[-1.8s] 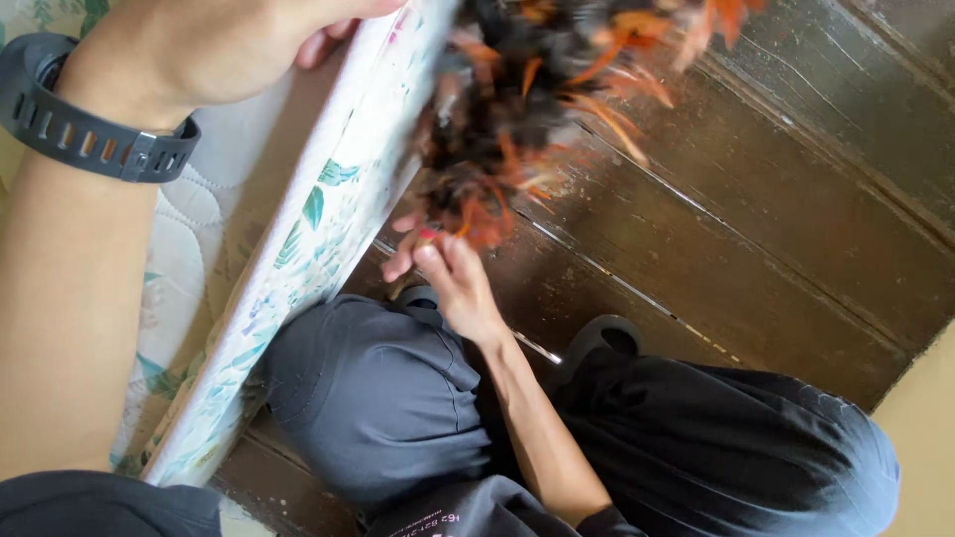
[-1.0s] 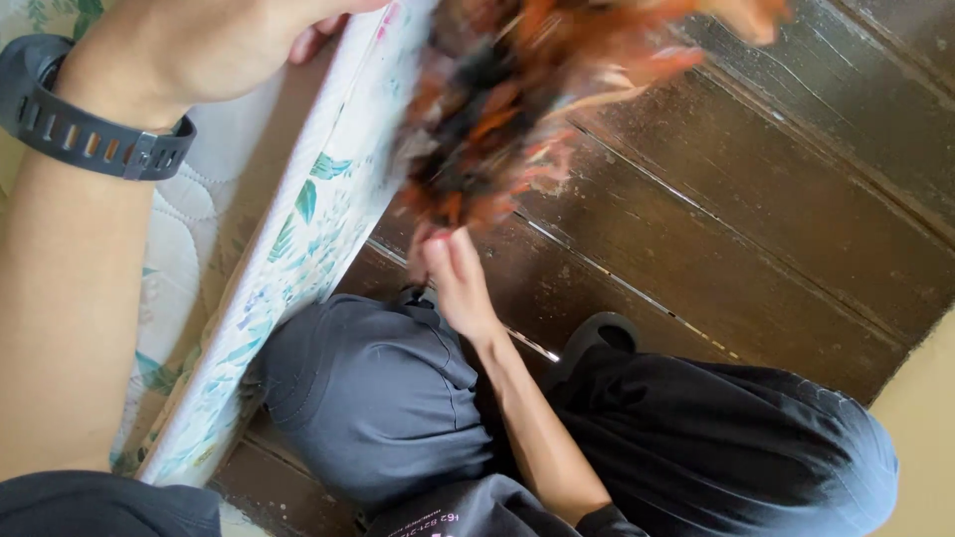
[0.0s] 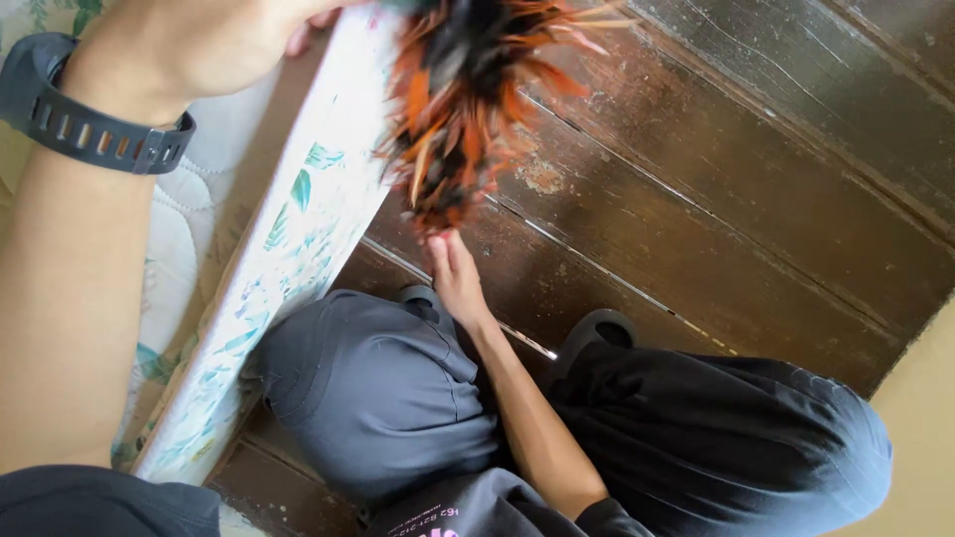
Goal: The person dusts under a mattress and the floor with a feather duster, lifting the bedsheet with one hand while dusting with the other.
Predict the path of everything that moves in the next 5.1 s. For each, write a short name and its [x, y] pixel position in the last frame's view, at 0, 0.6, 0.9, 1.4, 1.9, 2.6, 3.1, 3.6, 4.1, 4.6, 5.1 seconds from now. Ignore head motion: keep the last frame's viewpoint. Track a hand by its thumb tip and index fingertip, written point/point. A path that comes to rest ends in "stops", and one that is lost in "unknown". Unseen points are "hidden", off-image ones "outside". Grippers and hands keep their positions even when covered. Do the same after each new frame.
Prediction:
orange and black feather duster: [463, 90] [392, 119] [495, 111] [418, 113] [559, 89] [553, 72] [503, 86] [443, 90] [553, 73] [456, 104] [517, 90]
floral mattress cover sheet: [301, 209] [271, 259] [309, 206] [297, 227] [313, 205] [311, 197] [310, 195] [301, 208] [314, 199] stops
left hand: outside/[330, 35] [265, 75]/[260, 74] [218, 93]/[219, 87] [277, 39]/[281, 43] outside/[352, 32] outside/[370, 10] outside/[362, 6] outside/[362, 16] outside/[368, 0] outside/[349, 21] outside/[360, 17]
right hand: [433, 238]/[425, 245] [408, 269]/[411, 274] [451, 244]/[444, 249] [407, 266]/[412, 279] [430, 228]/[414, 243] [428, 221]/[412, 232] [428, 230]/[420, 235] [399, 240]/[389, 253] [466, 212]/[452, 217] [410, 250]/[389, 259] [453, 219]/[430, 226]

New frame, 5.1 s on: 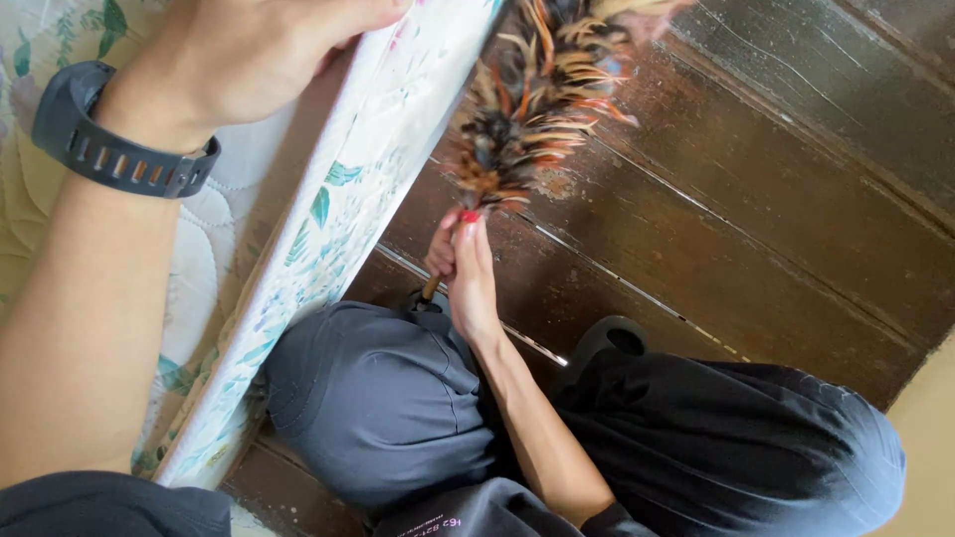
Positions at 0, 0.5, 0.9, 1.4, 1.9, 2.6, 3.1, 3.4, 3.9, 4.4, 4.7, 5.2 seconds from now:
orange and black feather duster: [530, 97] [516, 97] [434, 100] [558, 82] [484, 81] [503, 108] outside [411, 96] [642, 8] [575, 14] outside [567, 5]
floral mattress cover sheet: [331, 209] [332, 207] [329, 212] [349, 198] [338, 197] [351, 87] [400, 51] [344, 187] [405, 37] [428, 71] [433, 20] outside
left hand: [389, 5]/[379, 29] [384, 5]/[377, 26] [360, 26]/[375, 34] outside/[381, 20] outside/[366, 7] outside outside/[377, 16] [329, 85]/[336, 83] outside/[365, 2] outside outside outside
right hand: [465, 225]/[442, 231] [458, 226]/[446, 235] [427, 239]/[421, 246] [489, 214]/[472, 213] [452, 231]/[435, 237] [455, 241]/[445, 249] [512, 184]/[498, 186] [496, 223]/[498, 230] [557, 195]/[541, 208] [555, 186]/[544, 180] [553, 128]/[541, 133] [512, 182]/[506, 183]

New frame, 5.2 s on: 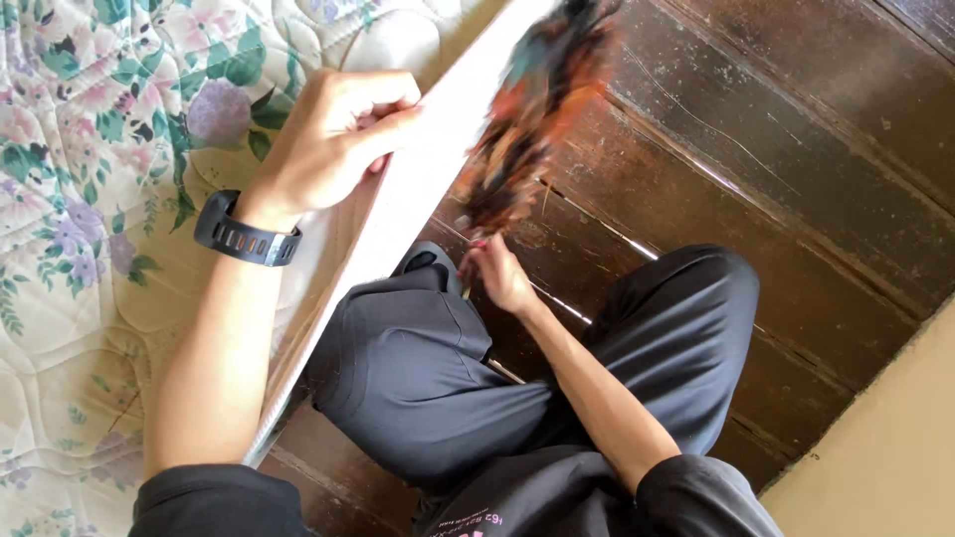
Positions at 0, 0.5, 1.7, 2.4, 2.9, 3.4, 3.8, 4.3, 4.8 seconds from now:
orange and black feather duster: [530, 112] [492, 121] [533, 125] [532, 127] [480, 116] [562, 108] [495, 114] [565, 121] [548, 126]
floral mattress cover sheet: [400, 194] [367, 235] [401, 202] [395, 205] [384, 220] [397, 197] [386, 215] [394, 203] [396, 203]
right hand: [483, 250]/[478, 250] [415, 265]/[410, 271] [479, 260]/[477, 267] [478, 261]/[474, 265] [451, 267]/[458, 269] [487, 241]/[482, 244] [457, 263]/[454, 260] [463, 250]/[459, 253] [489, 256]/[486, 259]

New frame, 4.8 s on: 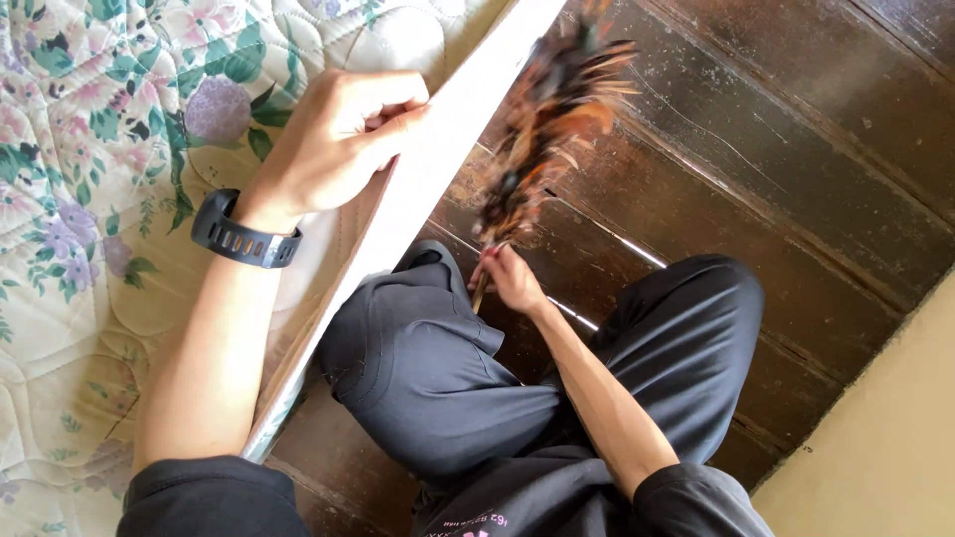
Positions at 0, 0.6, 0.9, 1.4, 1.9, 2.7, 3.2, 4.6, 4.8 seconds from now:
orange and black feather duster: [545, 127] [508, 128] [583, 102] [467, 187] [545, 125] [622, 131] [561, 121] [617, 103] [622, 100]
floral mattress cover sheet: [403, 201] [401, 201] [404, 202] [356, 260] [397, 206] [409, 197] [422, 184] [448, 142] [443, 144]
left hand: [426, 110]/[412, 140] [433, 114]/[415, 135] [432, 110]/[415, 139] [416, 125]/[418, 131] [435, 114]/[417, 134] [437, 105]/[425, 133] [425, 110]/[415, 132] [488, 11]/[465, 37] [492, 18]/[466, 54]
right hand: [488, 257]/[484, 260] [458, 267]/[462, 272] [487, 235]/[481, 238] [483, 278]/[473, 266] [475, 251]/[469, 252] [517, 249]/[509, 238] [526, 251]/[521, 253] [513, 221]/[507, 226] [471, 225]/[461, 231]

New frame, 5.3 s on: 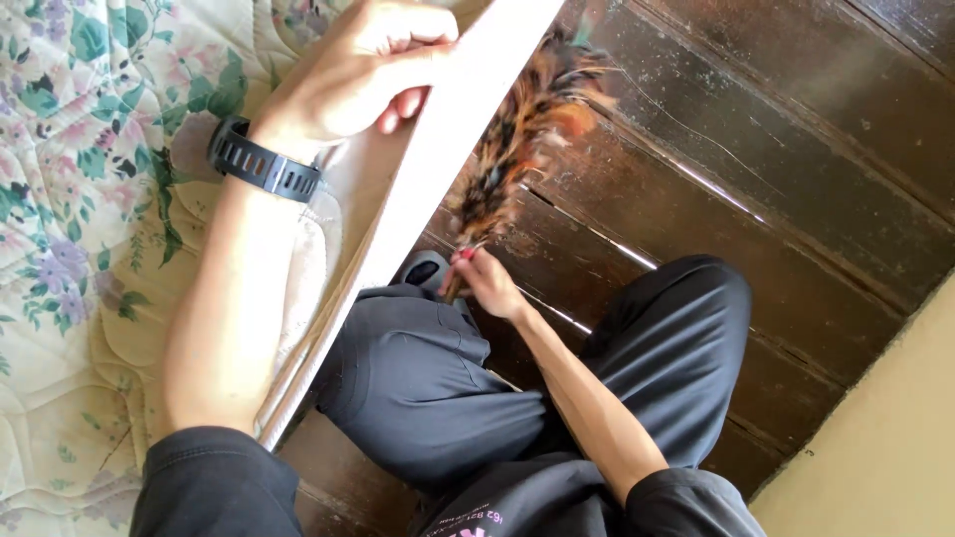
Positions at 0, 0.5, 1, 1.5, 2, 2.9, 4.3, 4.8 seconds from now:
orange and black feather duster: [522, 127] [510, 99] [585, 107] [542, 105] [480, 126] [520, 128] [536, 103] [566, 91]
floral mattress cover sheet: [418, 179] [407, 189] [418, 183] [420, 179] [388, 209] [421, 174] [413, 191] [429, 171]
left hand: [452, 60]/[437, 78] [465, 59]/[448, 86] [462, 54]/[444, 85] [471, 51]/[449, 85] [436, 92]/[425, 49] [463, 54]/[442, 85] [472, 61]/[448, 90] [471, 56]/[449, 88]
right hand: [458, 258]/[454, 265] [431, 245]/[427, 257] [456, 239]/[448, 246] [462, 238]/[455, 247] [440, 274]/[434, 277] [459, 263]/[457, 273] [453, 239]/[445, 257] [485, 232]/[477, 242]

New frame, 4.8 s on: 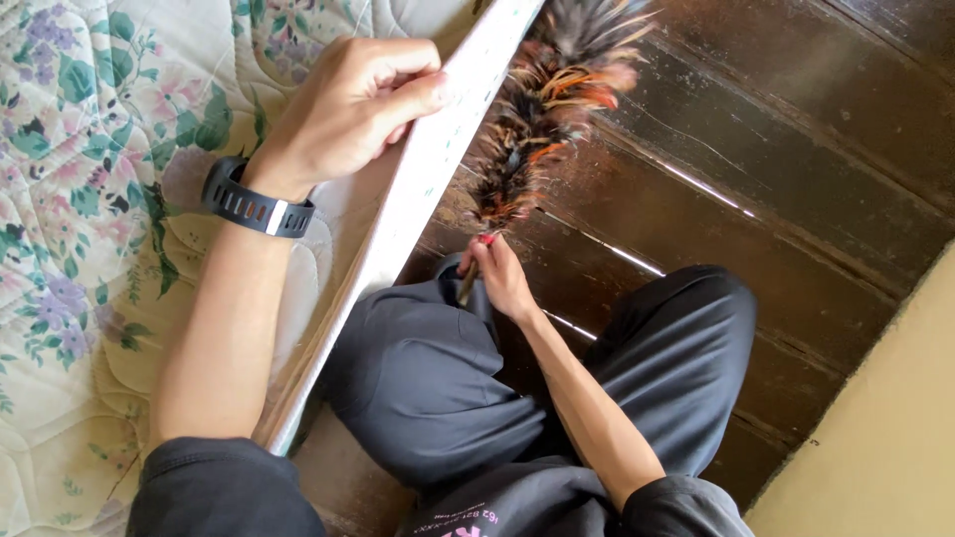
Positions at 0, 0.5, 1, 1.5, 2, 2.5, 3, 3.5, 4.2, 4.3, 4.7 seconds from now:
orange and black feather duster: [545, 104] [438, 193] [459, 123] [539, 120] [500, 114] [460, 146] [540, 66] [546, 112] [566, 42] [548, 39] outside
floral mattress cover sheet: [410, 194] [353, 309] [389, 222] [410, 186] [404, 190] [374, 239] [413, 165] [415, 138] [475, 71] [481, 66] [465, 71]
left hand: [444, 83]/[425, 114] [443, 97]/[410, 112] [423, 83]/[417, 110] [430, 73]/[416, 103] [437, 81]/[410, 100] [420, 90]/[399, 110] [431, 72]/[407, 102] [444, 90]/[420, 106] [478, 74]/[453, 71] [480, 76]/[460, 60] outside/[444, 6]
right hand: [475, 246]/[468, 255] [477, 290]/[461, 277] [447, 262]/[440, 269] [471, 257]/[463, 267] [462, 243]/[461, 247] [473, 249]/[462, 235] [498, 186]/[492, 194] [509, 160]/[508, 154] [447, 193]/[456, 205] [448, 184]/[440, 205] [511, 148]/[499, 164]

